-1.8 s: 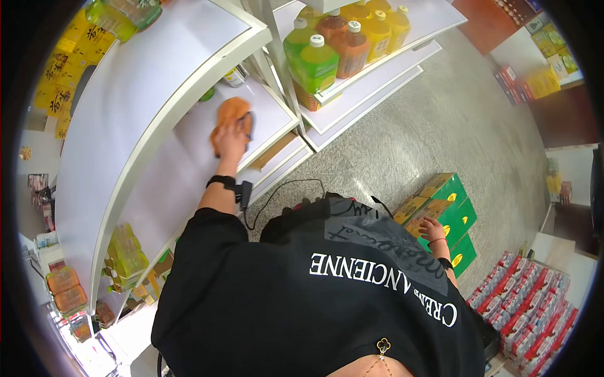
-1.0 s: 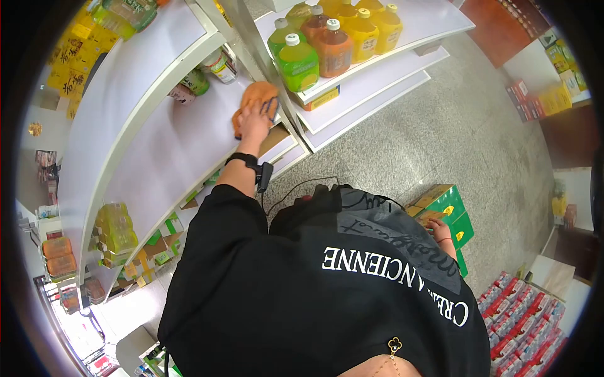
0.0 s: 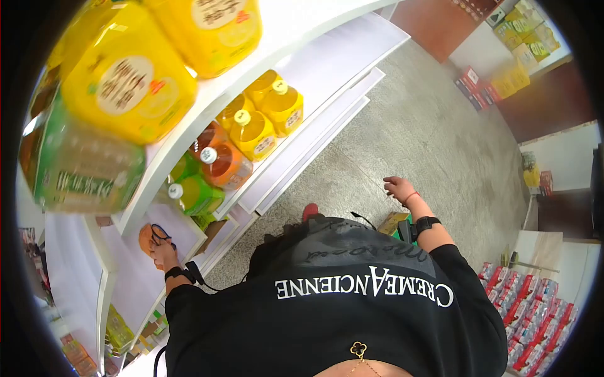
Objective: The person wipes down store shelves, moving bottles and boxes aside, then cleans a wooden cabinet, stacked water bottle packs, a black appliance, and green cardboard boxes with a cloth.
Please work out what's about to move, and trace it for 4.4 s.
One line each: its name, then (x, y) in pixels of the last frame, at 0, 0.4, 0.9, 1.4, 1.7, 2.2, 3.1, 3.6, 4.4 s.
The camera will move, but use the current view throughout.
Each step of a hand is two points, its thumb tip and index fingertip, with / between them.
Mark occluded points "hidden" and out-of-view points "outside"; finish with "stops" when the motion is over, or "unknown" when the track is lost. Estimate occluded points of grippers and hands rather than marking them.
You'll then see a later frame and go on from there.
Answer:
orange cloth with blue trim: (153, 238) (173, 223) (295, 189) (311, 81) (336, 60) (322, 51) (388, 31) (366, 27) (407, 26)
left hand: (164, 238)/(150, 237) (190, 227)/(176, 222) (295, 191)/(289, 184) (324, 84)/(306, 79) (353, 66)/(341, 58) (325, 50)/(316, 47) (392, 39)/(388, 35) (375, 33)/(364, 23) (412, 34)/(407, 24)
right hand: (387, 186)/(384, 180) (403, 203)/(401, 202) (440, 172)/(436, 171) (467, 181)/(463, 180) (465, 190)/(462, 188) (458, 110)/(455, 111) (465, 114)/(462, 115) (478, 122)/(476, 123) (464, 66)/(462, 69)

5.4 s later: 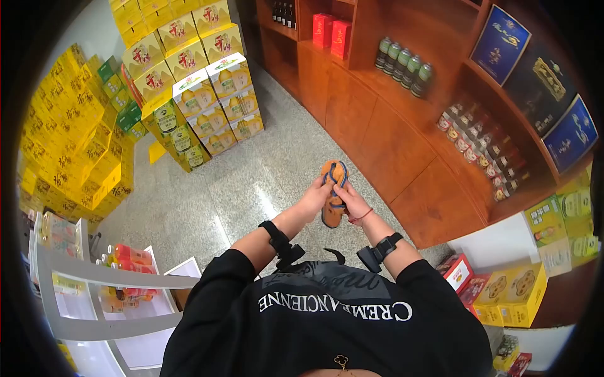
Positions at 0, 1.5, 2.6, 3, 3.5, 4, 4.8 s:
orange cloth with blue trim: (333, 191) (416, 106) (367, 85) (337, 71) (355, 93) (324, 75) (324, 118)
left hand: (335, 182)/(334, 175) (247, 116)/(246, 120) (253, 109)/(253, 113) (234, 121)/(234, 126) (232, 125)/(233, 129) (277, 106)/(278, 108) (296, 131)/(295, 132)
right hand: (336, 185)/(331, 177) (405, 104)/(415, 107) (371, 96)/(365, 87) (337, 77)/(338, 76) (358, 100)/(356, 97) (326, 79)/(324, 79) (325, 121)/(325, 120)

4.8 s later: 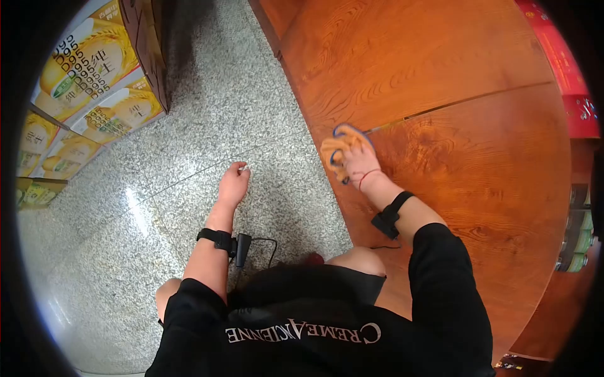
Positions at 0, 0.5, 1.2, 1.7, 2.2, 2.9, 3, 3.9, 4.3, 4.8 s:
orange cloth with blue trim: (343, 150) (396, 42) outside (330, 107) (485, 6) (365, 155) (399, 117) (401, 147) (441, 225) (542, 304)
left hand: (247, 170)/(244, 165) (245, 190)/(241, 186) (249, 184)/(246, 178) (243, 189)/(240, 183) (251, 192)/(248, 186) (247, 192)/(245, 187) (250, 193)/(247, 187) (241, 224)/(237, 220) (236, 241)/(231, 230) outside/(214, 376)
right hand: (347, 165)/(345, 157) (387, 68)/(383, 50) (475, 14)/outside (328, 121)/(327, 113) (468, 24)/outside (377, 168)/(373, 161) (410, 147)/(403, 129) (412, 172)/(404, 159) (445, 248)/(441, 234) (530, 330)/(533, 317)

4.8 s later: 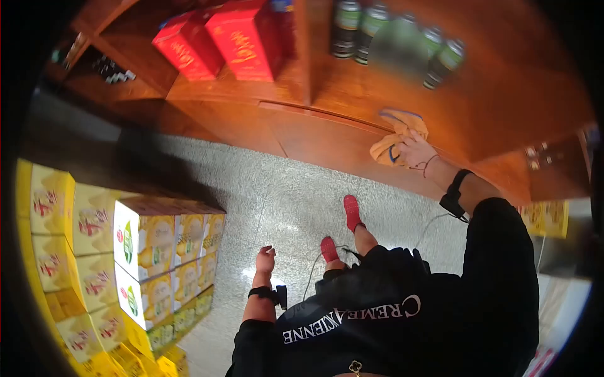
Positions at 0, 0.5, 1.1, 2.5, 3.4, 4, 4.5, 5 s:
orange cloth with blue trim: (398, 139) (453, 289) (449, 350) (466, 376) (507, 369) (532, 370) hidden hidden
left hand: (273, 250)/(271, 248) (291, 247)/(288, 250) (472, 260)/(470, 253) (518, 301)/(517, 298) (533, 319)/(532, 316) (532, 353)/(532, 351) unknown
right hand: (406, 159)/(401, 150) (449, 289)/(448, 287) (449, 351)/(449, 350) outside/(464, 376) (507, 370)/(506, 370) (530, 372)/(532, 371) unknown

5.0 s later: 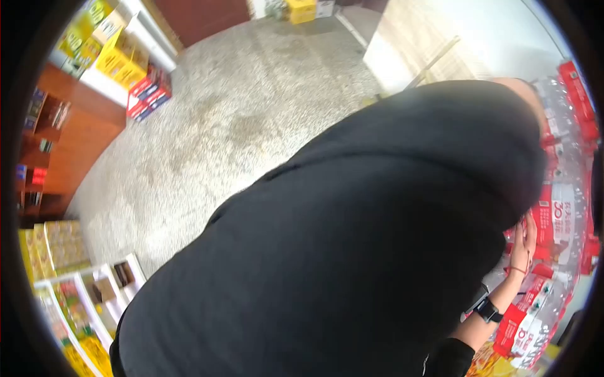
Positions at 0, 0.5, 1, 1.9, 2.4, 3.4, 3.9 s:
orange cloth with blue trim: (501, 135) (497, 148) (492, 161) (493, 150) (498, 124) (521, 242) (504, 223)
left hand: (515, 142)/(514, 132) (509, 149)/(507, 135) (518, 160)/(522, 137) (505, 165)/(518, 153) (513, 128)/(512, 119) (518, 260)/(526, 250) (518, 221)/(520, 212)
right hand: (521, 226)/(528, 212) (520, 243)/(528, 230) (517, 248)/(526, 237) (519, 245)/(527, 236) (518, 244)/(526, 235) (527, 263)/(531, 260) (525, 260)/(527, 258)

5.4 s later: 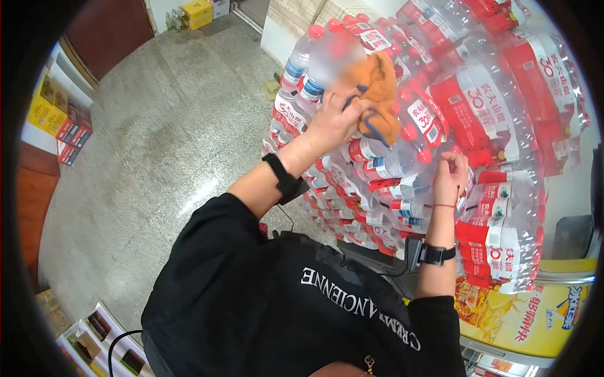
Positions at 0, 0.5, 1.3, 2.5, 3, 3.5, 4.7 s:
orange cloth with blue trim: (374, 92) (291, 102) (303, 101) (469, 194) (402, 233) (442, 291) (544, 269)
left hand: (360, 113)/(370, 102) (299, 105)/(286, 98) (313, 118)/(307, 101) (459, 209)/(463, 196) (395, 244)/(399, 230) (441, 287)/(446, 272) (527, 267)/(543, 258)
right hand: (446, 158)/(445, 155) (440, 156)/(440, 155) (440, 159)/(441, 156) (451, 287)/(454, 286) (446, 293)/(446, 291) (427, 307)/(455, 286) (540, 275)/(548, 256)

